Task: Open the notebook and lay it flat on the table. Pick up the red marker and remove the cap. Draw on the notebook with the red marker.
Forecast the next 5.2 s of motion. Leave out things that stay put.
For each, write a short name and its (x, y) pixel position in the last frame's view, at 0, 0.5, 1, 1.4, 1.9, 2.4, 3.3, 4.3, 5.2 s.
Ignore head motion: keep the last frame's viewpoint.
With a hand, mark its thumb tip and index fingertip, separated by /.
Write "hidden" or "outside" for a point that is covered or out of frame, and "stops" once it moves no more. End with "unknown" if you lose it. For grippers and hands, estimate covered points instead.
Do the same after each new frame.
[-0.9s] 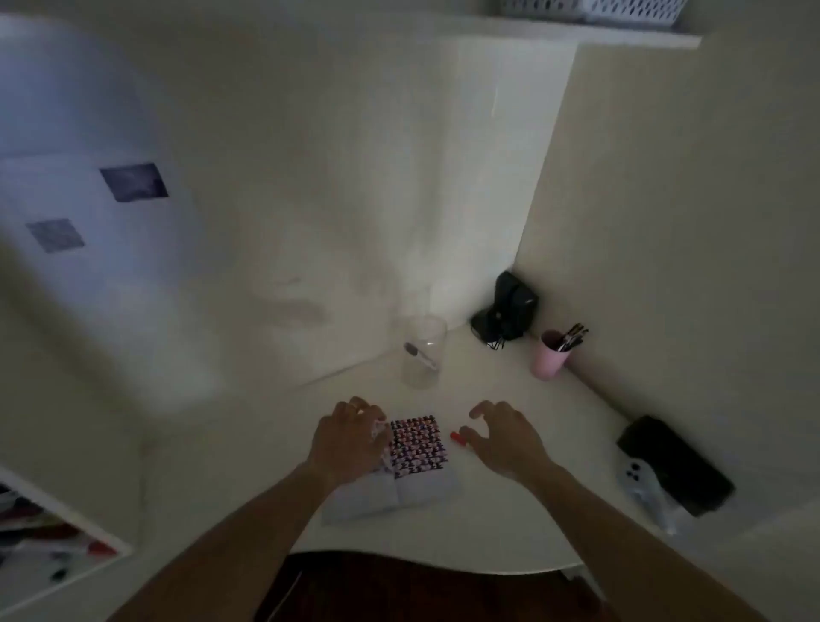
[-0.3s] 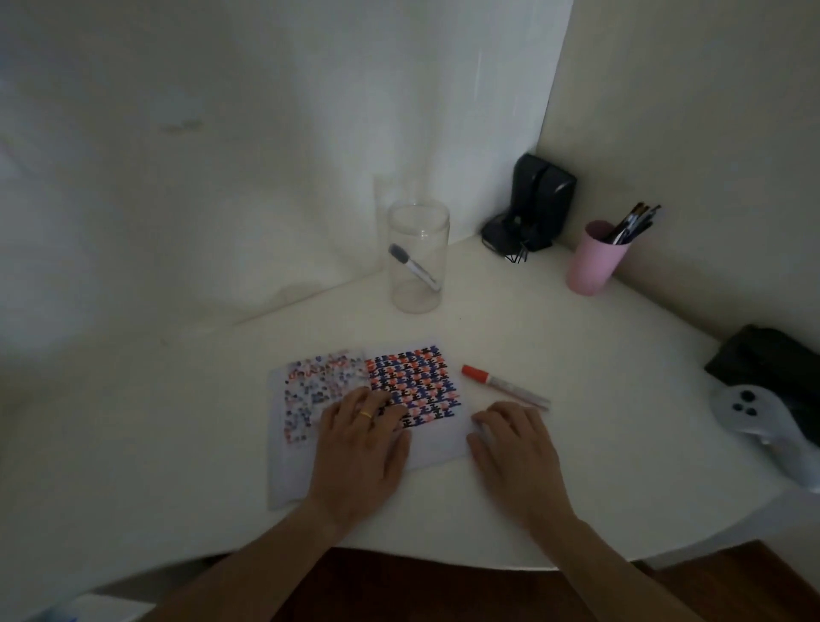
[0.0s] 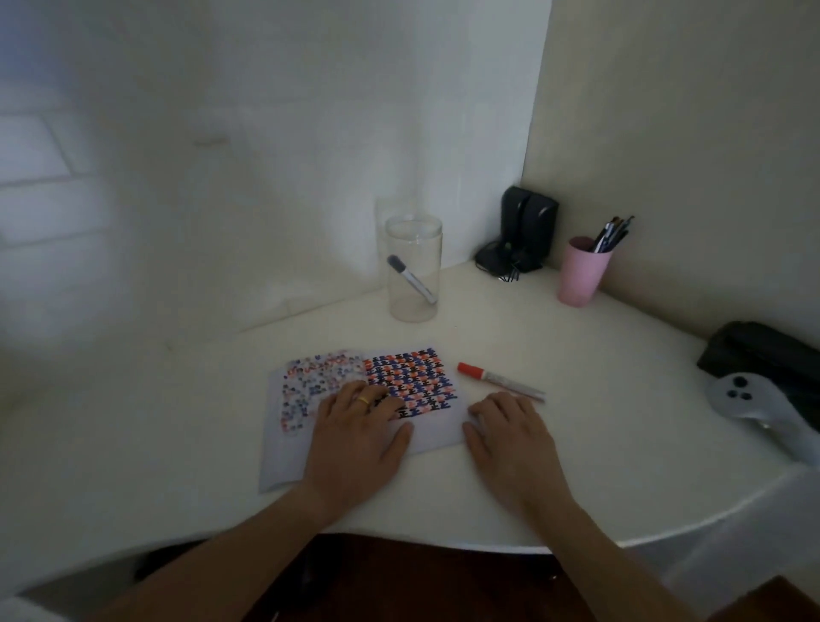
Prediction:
red marker with white barrel: (504, 382) (504, 382) (494, 379) (448, 345) (463, 335) (490, 326) (500, 374) (498, 377) (494, 378)
red marker cap: (470, 371) (470, 371) (469, 371) (421, 338) (429, 346) (430, 347) (423, 379) stops
left hand: (406, 425)/(396, 407) (408, 431)/(394, 416) (412, 421)/(398, 395) (431, 349)/(424, 315) (434, 350)/(432, 349) (429, 349)/(419, 360) (432, 385)/(437, 373) stops
right hand: (470, 426)/(475, 419) (473, 424)/(475, 422) (495, 379)/(493, 360) (443, 349)/(447, 338) (450, 336)/(443, 346) (479, 317)/(472, 332) (469, 389)/(470, 386) (469, 392)/(469, 391) (464, 394)/(464, 393)

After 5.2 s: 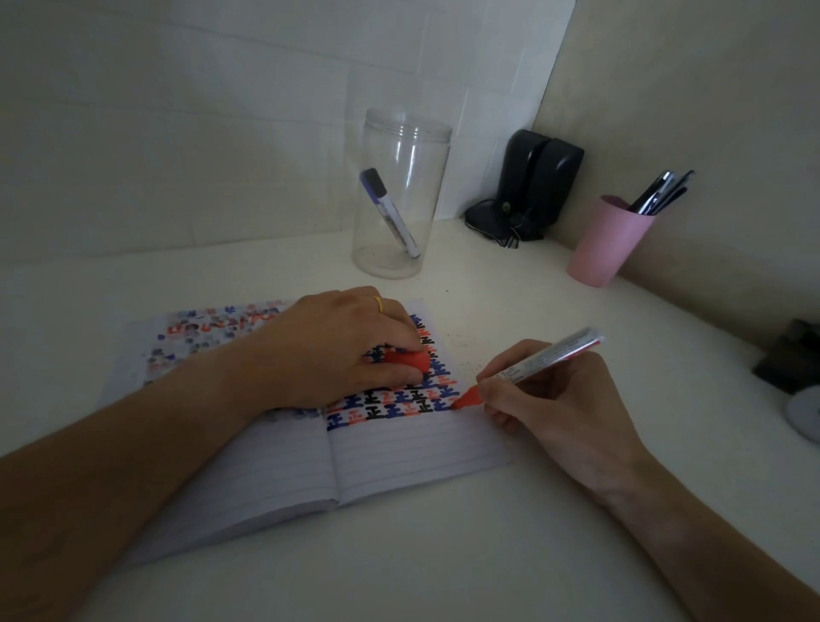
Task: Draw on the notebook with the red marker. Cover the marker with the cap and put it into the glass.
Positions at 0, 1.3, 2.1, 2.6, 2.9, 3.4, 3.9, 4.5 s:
red marker with white barrel: (529, 367) (489, 282) (448, 287) (455, 290) (450, 296) (481, 97) (413, 145) (402, 212)
red marker cap: (407, 360) (380, 288) (389, 293) (401, 301) (401, 307) (433, 151) (396, 187) (384, 244)
left hand: (428, 372)/(433, 354) (380, 292)/(386, 281) (391, 299)/(401, 265) (401, 297)/(400, 300) (412, 309)/(402, 302) (361, 232)/(354, 250) (349, 250)/(345, 258) (366, 278)/(357, 256)
right hand: (479, 388)/(482, 388) (489, 274)/(478, 268) (460, 288)/(455, 271) (455, 285)/(461, 275) (452, 287)/(456, 275) (474, 105)/(544, 26) (431, 105)/(432, 88) (441, 170)/(445, 161)

